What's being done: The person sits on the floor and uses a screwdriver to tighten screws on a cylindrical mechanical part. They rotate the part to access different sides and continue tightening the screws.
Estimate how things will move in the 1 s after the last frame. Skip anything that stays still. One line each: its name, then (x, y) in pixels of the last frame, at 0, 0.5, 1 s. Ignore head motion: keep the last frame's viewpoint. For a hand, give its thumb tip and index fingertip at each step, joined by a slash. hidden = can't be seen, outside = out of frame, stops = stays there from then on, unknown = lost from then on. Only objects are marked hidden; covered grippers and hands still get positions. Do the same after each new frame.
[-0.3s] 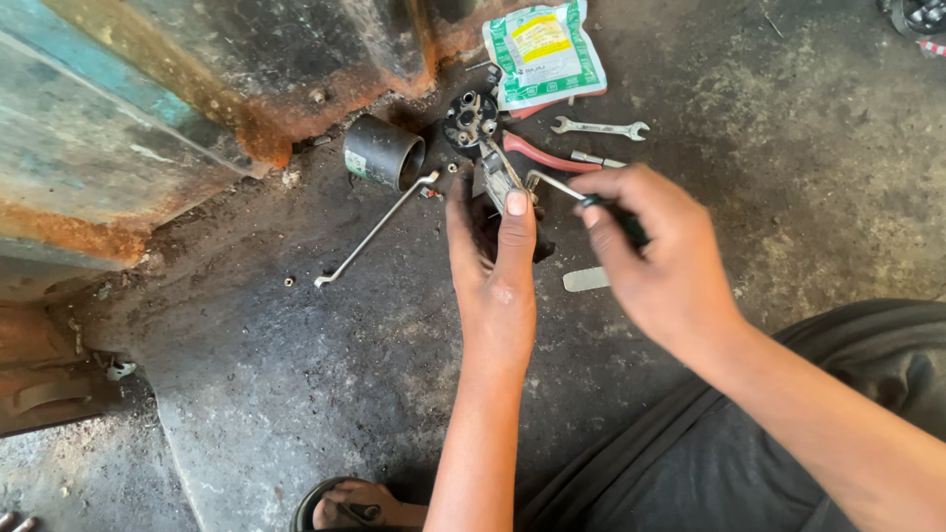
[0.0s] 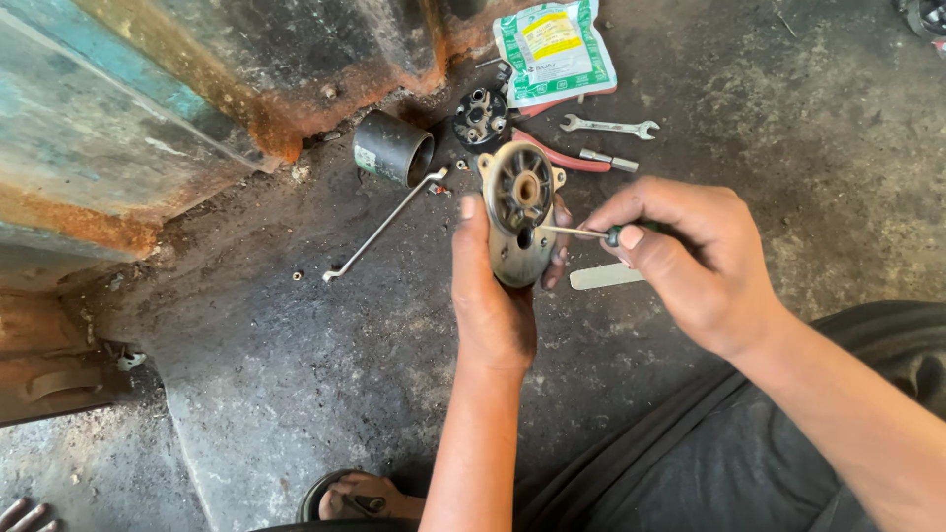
green-handled screwdriver: (618, 236) (655, 172) (668, 165)
metal motor housing part: (520, 211) (540, 201) (530, 238)
left hand: (457, 204)/(532, 188) (506, 208)/(511, 171) (614, 248)/(539, 240)
right hand: (631, 238)/(605, 235) (666, 180)/(665, 150) (665, 169)/(667, 162)

